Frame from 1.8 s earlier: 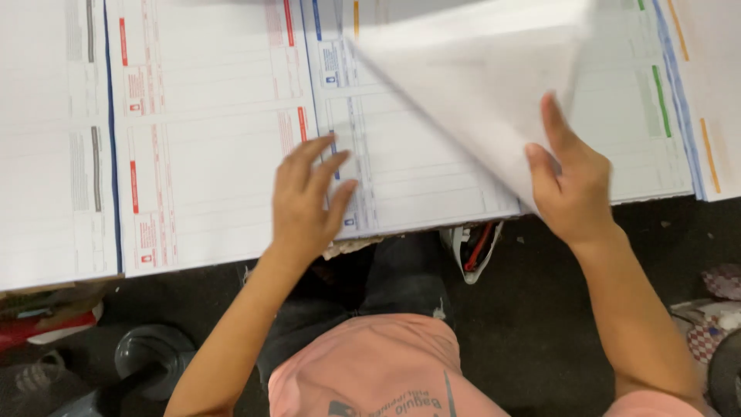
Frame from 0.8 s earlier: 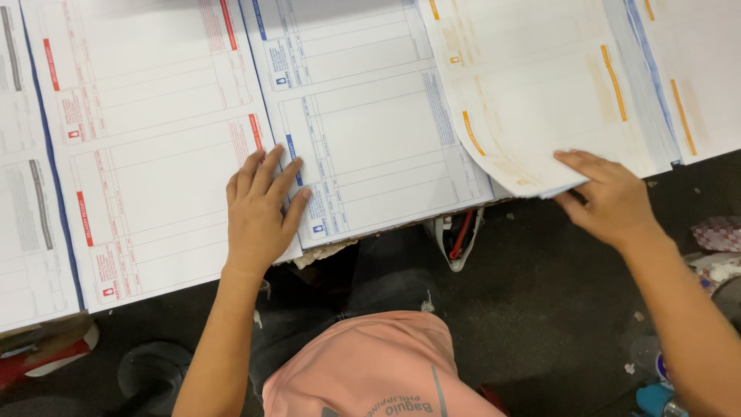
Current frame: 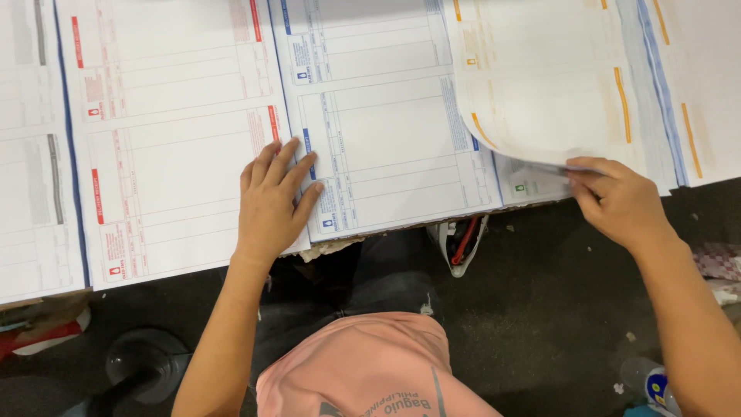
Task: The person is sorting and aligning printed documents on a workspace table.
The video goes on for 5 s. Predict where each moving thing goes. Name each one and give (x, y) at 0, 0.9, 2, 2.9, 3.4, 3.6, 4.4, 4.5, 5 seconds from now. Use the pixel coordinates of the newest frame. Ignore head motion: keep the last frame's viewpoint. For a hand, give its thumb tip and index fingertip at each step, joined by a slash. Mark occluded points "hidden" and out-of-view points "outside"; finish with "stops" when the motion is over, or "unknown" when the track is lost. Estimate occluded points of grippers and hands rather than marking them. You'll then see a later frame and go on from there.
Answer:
bundle of collated forms with orange-printed top sheet: (544, 70) hidden (483, 88) (476, 92) (473, 90) (476, 93) (481, 98) (480, 96) (470, 95)
left hand: (319, 187)/(310, 156) (320, 187)/(311, 158) outside outside (26, 287)/(24, 264) (28, 307)/(25, 282) (12, 304)/outside (8, 304)/outside (13, 294)/(6, 288)

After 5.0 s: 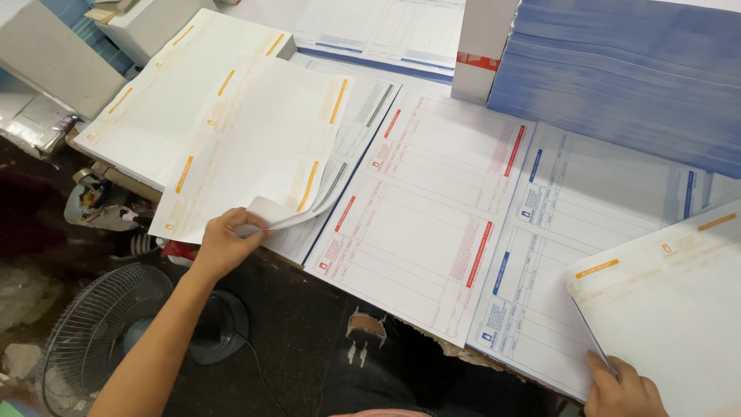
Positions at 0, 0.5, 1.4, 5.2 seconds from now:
bundle of collated forms with orange-printed top sheet: (674, 307) (672, 308) (694, 324) outside
set of forms with orange-printed top sheet: (257, 151) (283, 150) (398, 202) (609, 288)
left hand: (266, 233)/(264, 227) (289, 229)/(281, 231) (388, 325)/(385, 311) outside
right hand: (601, 383)/(592, 355) (599, 385)/(593, 360) (602, 385)/(593, 361) outside

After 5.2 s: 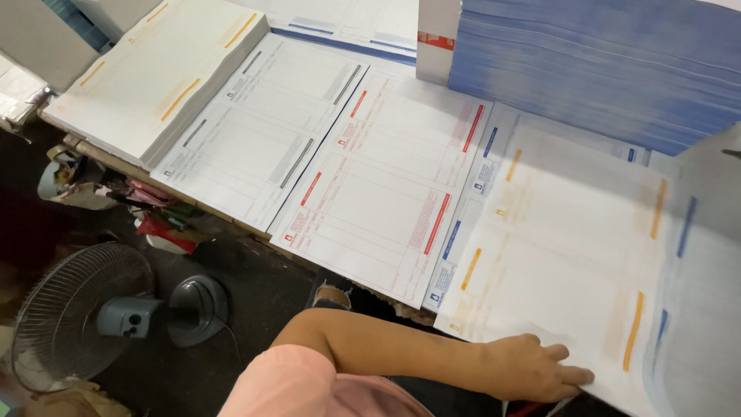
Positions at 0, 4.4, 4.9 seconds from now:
bundle of collated forms with orange-printed top sheet: (712, 272) hidden (654, 294)
set of forms with orange-printed top sheet: (160, 72) (133, 72) (136, 69)
left hand: (547, 388)/(570, 390) (136, 149)/(135, 155) (139, 126)/(144, 117)

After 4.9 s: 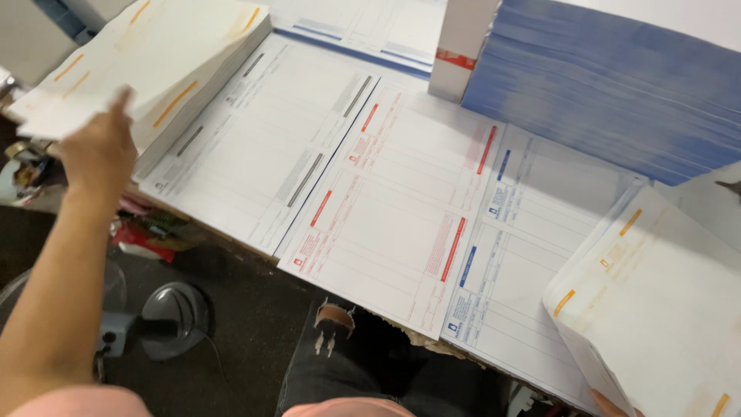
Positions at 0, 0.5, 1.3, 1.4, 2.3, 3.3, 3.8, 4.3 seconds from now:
bundle of collated forms with orange-printed top sheet: (654, 310) (666, 321) (685, 333) (684, 334) (681, 325) (676, 326) (669, 313) (653, 288)
set of forms with orange-printed top sheet: (145, 67) (209, 111) (232, 142) (234, 141) (247, 150) (328, 183) (332, 177) (327, 170)
left hand: (129, 124)/(134, 114) (229, 222)/(247, 206) (233, 222)/(233, 222) (226, 211)/(226, 213) (242, 218)/(240, 217) (341, 304)/(337, 286) (334, 287)/(334, 278) (327, 275)/(332, 270)
right hand: (636, 402)/(617, 372) outside/(587, 381) outside/(607, 395) outside/(606, 394) outside/(604, 386) outside/(603, 391) (620, 408)/(601, 381) (627, 348)/(604, 324)

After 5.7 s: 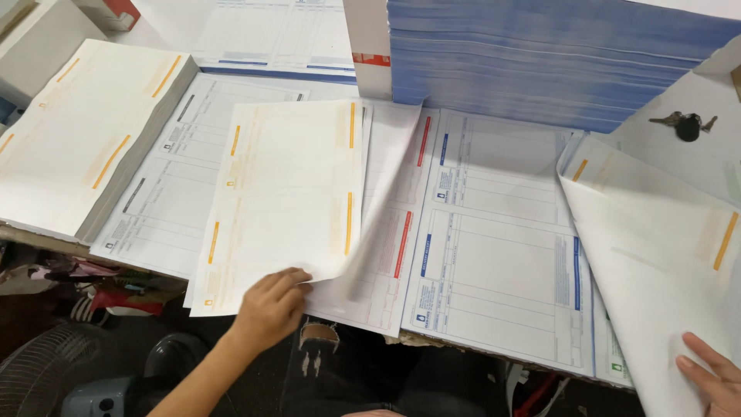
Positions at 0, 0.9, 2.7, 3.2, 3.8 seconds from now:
bundle of collated forms with orange-printed top sheet: (660, 266) (664, 288) hidden hidden (671, 264)
set of forms with orange-printed top sheet: (287, 199) (388, 221) (483, 218) (503, 215) (515, 259)
left hand: (301, 292)/(302, 293) (387, 329)/(418, 314) (507, 320)/(499, 312) (531, 315)/(564, 301) (525, 397)/(532, 391)

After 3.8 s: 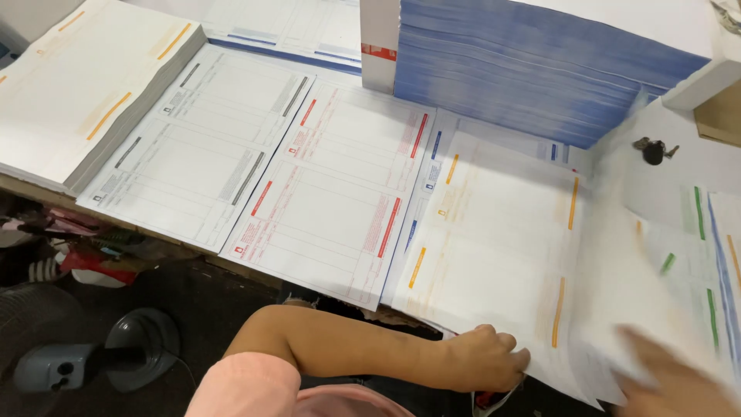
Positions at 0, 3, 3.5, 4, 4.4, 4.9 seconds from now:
bundle of collated forms with orange-printed top sheet: (631, 261) (595, 237) (534, 167) (478, 103) (412, 215) (415, 216)
left hand: (493, 374)/(501, 370) (604, 344)/(618, 335) (440, 255)/(447, 242) (358, 139)/(337, 106) (306, 183)/(296, 174) (307, 166)/(307, 150)

